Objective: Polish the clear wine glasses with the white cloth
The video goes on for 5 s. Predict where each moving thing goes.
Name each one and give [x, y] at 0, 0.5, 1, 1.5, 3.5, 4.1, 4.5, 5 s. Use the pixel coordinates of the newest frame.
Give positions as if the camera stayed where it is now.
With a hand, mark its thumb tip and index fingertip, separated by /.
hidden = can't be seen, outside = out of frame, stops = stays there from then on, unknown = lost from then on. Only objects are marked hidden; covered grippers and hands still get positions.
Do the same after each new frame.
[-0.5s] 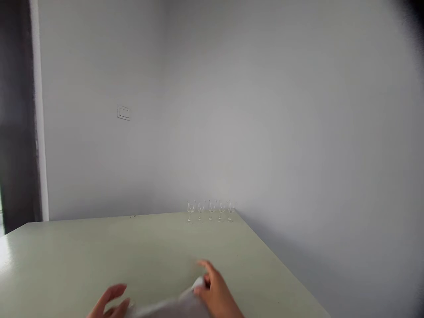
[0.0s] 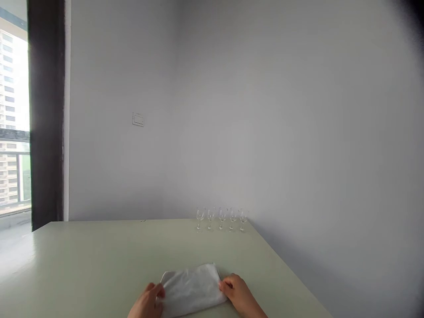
clear wine glass: [199, 219] [199, 219] [202, 218] [143, 238] hidden hidden hidden outside
clear wine glass: [210, 219] [210, 219] [211, 218] [181, 224] hidden hidden hidden outside
clear wine glass: [221, 218] [221, 218] [221, 218] [221, 218] [221, 218] [220, 216] [185, 222] [74, 278]
clear wine glass: [233, 219] [233, 219] [233, 219] hidden [233, 215] [238, 219] [232, 220] [153, 228]
left hand: [156, 298]/[163, 294] [177, 261]/[180, 259] [206, 226]/[205, 227] [143, 257]/[149, 251] [212, 231]/[212, 231] [222, 221]/[222, 224] [188, 229]/[188, 232] [80, 288]/[85, 288]
right hand: [222, 277]/[227, 291] [217, 241]/[214, 240] [210, 226]/[209, 225] [178, 233]/[178, 232] [231, 223]/[231, 221] [234, 225]/[232, 225] [229, 227]/[227, 227] [152, 239]/[153, 236]

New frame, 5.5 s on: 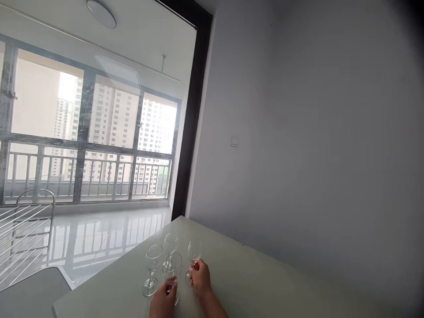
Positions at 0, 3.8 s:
right hand: [191, 268]/[191, 262] outside

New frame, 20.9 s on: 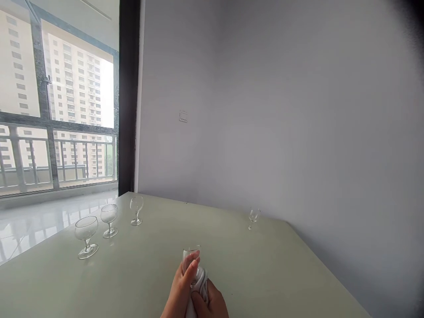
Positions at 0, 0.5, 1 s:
clear wine glass: [193, 263] [179, 263] [178, 252]
left hand: [195, 259]/[197, 255] [180, 252]/[181, 247] [188, 254]/[179, 240]

